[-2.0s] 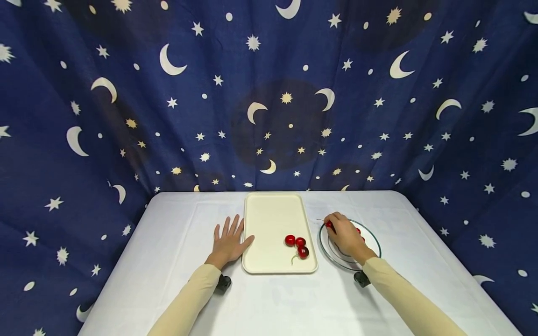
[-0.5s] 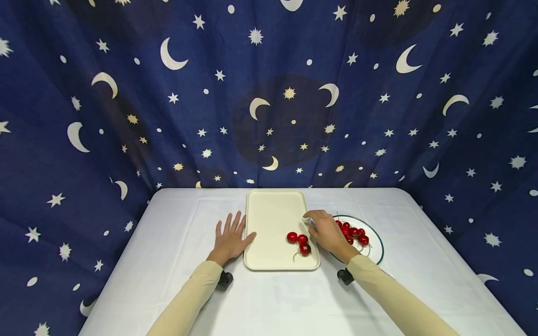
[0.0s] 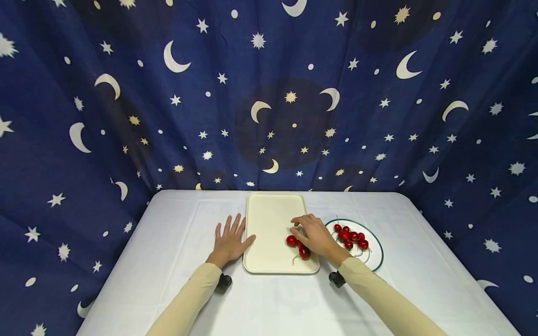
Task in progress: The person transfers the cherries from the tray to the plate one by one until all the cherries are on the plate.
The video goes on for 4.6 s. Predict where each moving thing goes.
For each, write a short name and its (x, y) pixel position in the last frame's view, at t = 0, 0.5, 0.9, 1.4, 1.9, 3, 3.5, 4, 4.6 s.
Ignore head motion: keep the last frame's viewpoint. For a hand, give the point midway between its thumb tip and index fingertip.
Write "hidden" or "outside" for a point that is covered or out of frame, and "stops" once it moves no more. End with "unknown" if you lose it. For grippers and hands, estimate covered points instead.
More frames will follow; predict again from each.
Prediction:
red cherry: (292, 241) (292, 241) (292, 239) (296, 229) (315, 222) (335, 227) stops
right hand: (300, 227) (299, 236) (298, 242) (302, 231) (323, 222) (344, 226) (343, 225) (319, 228) (307, 239)

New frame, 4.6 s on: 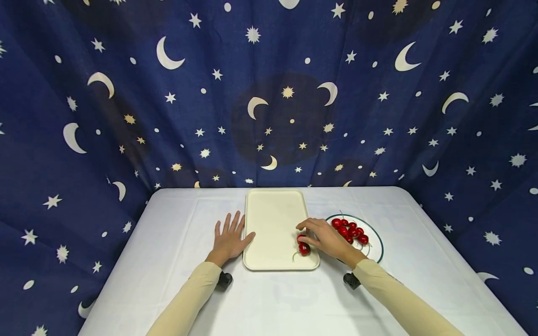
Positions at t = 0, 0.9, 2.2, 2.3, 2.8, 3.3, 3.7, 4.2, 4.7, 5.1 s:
red cherry: (302, 239) (304, 235) (330, 223) (331, 223) (333, 224) stops
right hand: (307, 236) (308, 236) (336, 224) (338, 223) (341, 224) (339, 222) (330, 224) (314, 235) (306, 248) (306, 253)

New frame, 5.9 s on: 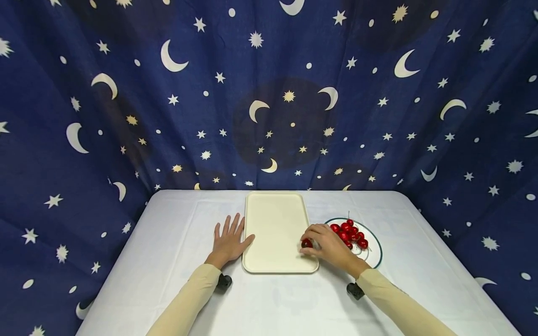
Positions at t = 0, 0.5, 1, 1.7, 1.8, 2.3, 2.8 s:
dark red cherry: (307, 245) (321, 235) (329, 231) (333, 231) (333, 231) (332, 230) hidden
right hand: (310, 249) (324, 236) (333, 233) (338, 231) (337, 231) (334, 227) (327, 221)

